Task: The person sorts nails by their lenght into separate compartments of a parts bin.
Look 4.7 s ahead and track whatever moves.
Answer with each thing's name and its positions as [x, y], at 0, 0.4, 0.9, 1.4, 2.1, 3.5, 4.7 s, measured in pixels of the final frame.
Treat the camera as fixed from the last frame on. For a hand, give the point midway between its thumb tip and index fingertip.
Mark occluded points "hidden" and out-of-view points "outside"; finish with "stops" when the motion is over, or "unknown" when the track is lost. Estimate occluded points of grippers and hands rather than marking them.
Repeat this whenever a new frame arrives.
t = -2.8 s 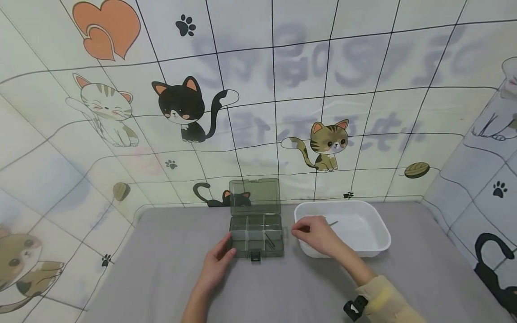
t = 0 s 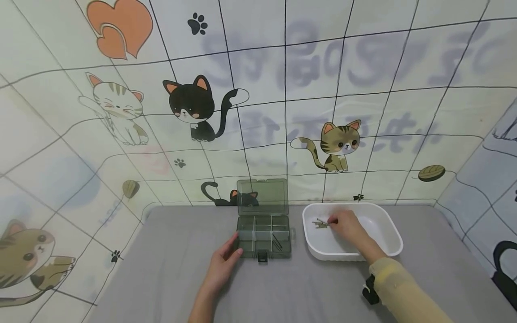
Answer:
right hand: [333, 226] [332, 228] [332, 228] [333, 232] [334, 233] [325, 244] [333, 242]

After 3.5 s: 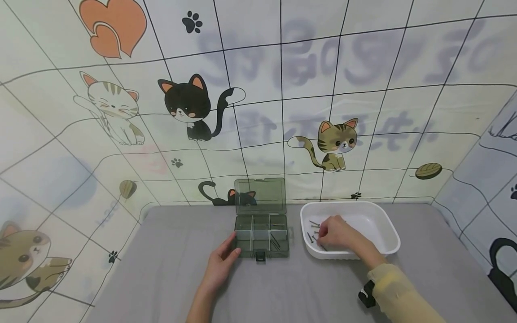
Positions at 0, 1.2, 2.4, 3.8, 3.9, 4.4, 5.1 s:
long metal nail: [315, 238] [320, 237] [315, 221] [281, 232] [280, 232] [282, 246] [282, 246]
right hand: [322, 243] [331, 241] [325, 226] [290, 236] [288, 236] [294, 229] [323, 221]

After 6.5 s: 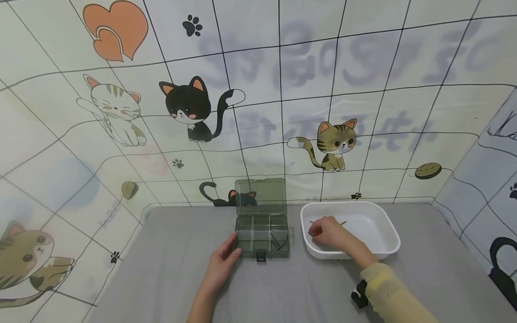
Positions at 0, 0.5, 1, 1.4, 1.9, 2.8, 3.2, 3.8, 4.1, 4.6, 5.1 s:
short metal nail: [311, 236] [311, 235] [311, 226] [306, 218] [290, 222] [262, 234] [261, 233] hidden hidden hidden hidden
right hand: [314, 239] [315, 240] [315, 229] [311, 221] [296, 225] [267, 236] [265, 235] [295, 226] [313, 223] [324, 224] [324, 231]

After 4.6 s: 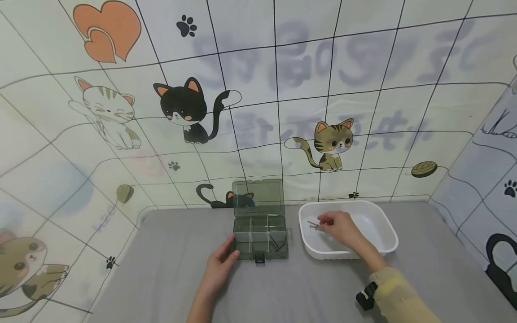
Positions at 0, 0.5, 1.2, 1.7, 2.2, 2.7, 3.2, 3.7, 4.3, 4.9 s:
short metal nail: hidden hidden [318, 230] [317, 231] [317, 231] [316, 228] [306, 222] [284, 227] [262, 240] [264, 237]
right hand: [322, 224] [323, 231] [322, 233] [322, 234] [321, 235] [320, 231] [311, 226] [289, 232] [265, 242] [268, 239]

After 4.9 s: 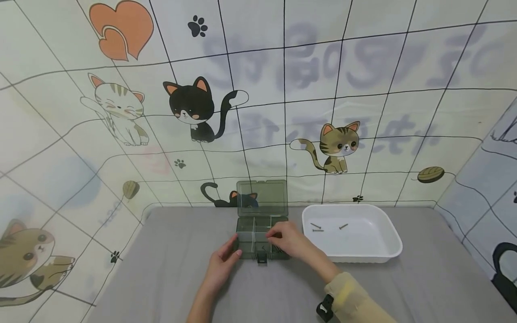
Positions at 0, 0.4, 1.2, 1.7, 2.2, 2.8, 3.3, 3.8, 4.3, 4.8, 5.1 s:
short metal nail: [267, 238] [264, 248] stops
short metal nail: [343, 226] [343, 226] [343, 226] [343, 226] [343, 226] [344, 225] [342, 226] [341, 225] [335, 220] [322, 217] [304, 219]
right hand: [271, 239] [276, 238] [313, 223] [344, 221] [352, 223] [348, 227] [345, 229] [344, 229] [339, 223] [326, 220] [309, 222]

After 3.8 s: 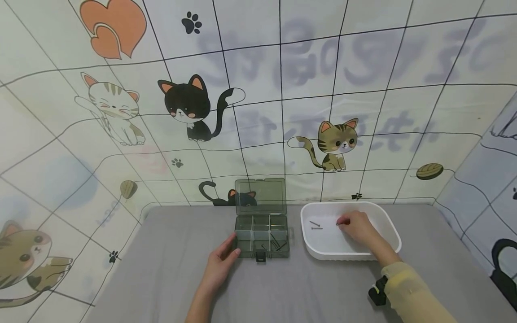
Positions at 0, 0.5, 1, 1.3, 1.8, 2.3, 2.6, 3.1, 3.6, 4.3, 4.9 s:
short metal nail: [339, 223] [333, 218] [320, 216] [302, 218] [282, 222] [262, 232] [258, 233] [261, 234] hidden hidden hidden
right hand: [343, 227] [337, 221] [325, 218] [307, 220] [287, 224] [268, 235] [264, 235] [267, 234] [275, 233] [314, 227] [320, 231]

